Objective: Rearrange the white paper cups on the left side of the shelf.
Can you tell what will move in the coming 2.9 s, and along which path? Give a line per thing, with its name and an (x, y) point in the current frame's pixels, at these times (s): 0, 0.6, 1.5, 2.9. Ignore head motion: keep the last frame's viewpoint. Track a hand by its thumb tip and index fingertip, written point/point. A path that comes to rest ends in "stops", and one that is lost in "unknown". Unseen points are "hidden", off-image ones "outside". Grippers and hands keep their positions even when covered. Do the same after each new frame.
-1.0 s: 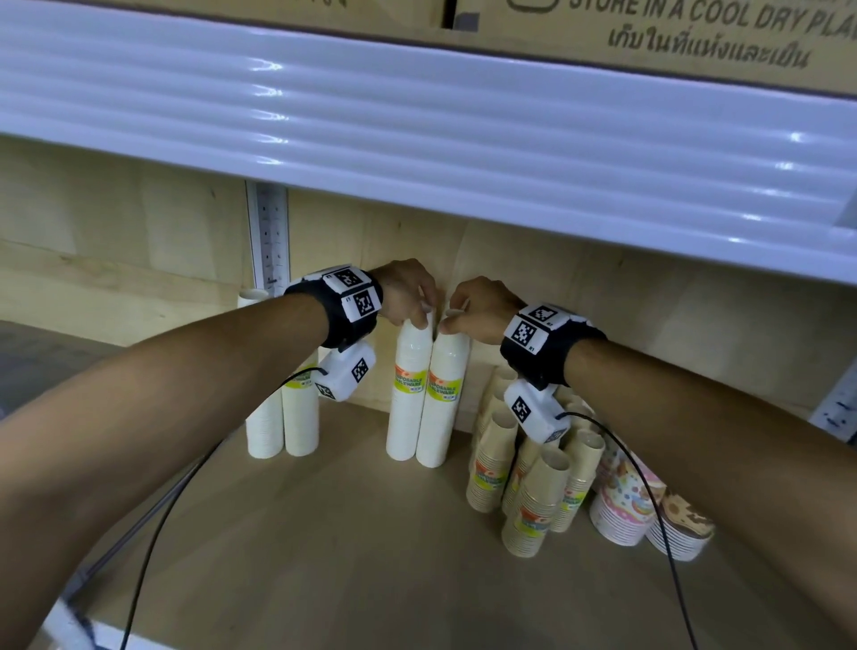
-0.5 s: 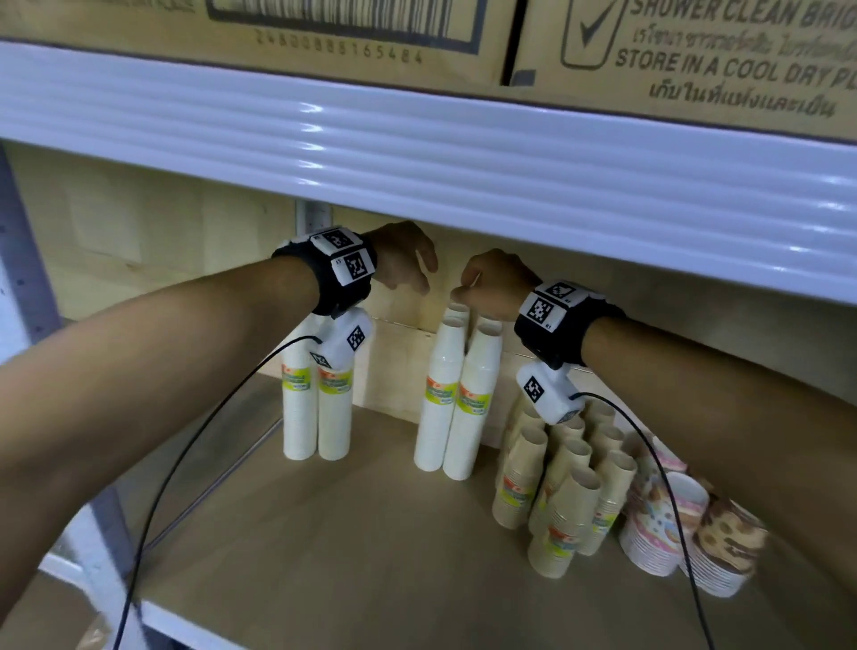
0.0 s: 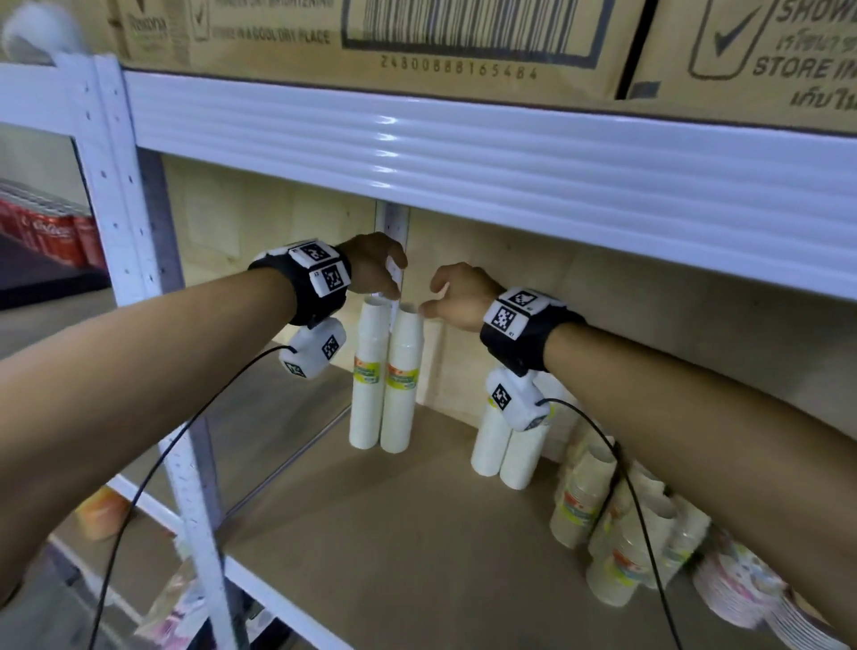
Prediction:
stack of white paper cups: (368, 374) (368, 380) (436, 413) (499, 428)
stack of white paper cups: (402, 379) (401, 379) (477, 419) (540, 441)
left hand: (399, 292)/(402, 264) (387, 320)/(397, 302) (464, 347)/(470, 331) (525, 364)/(532, 340)
right hand: (415, 307)/(433, 289) (402, 333)/(407, 303) (470, 356)/(483, 327) (540, 377)/(549, 351)

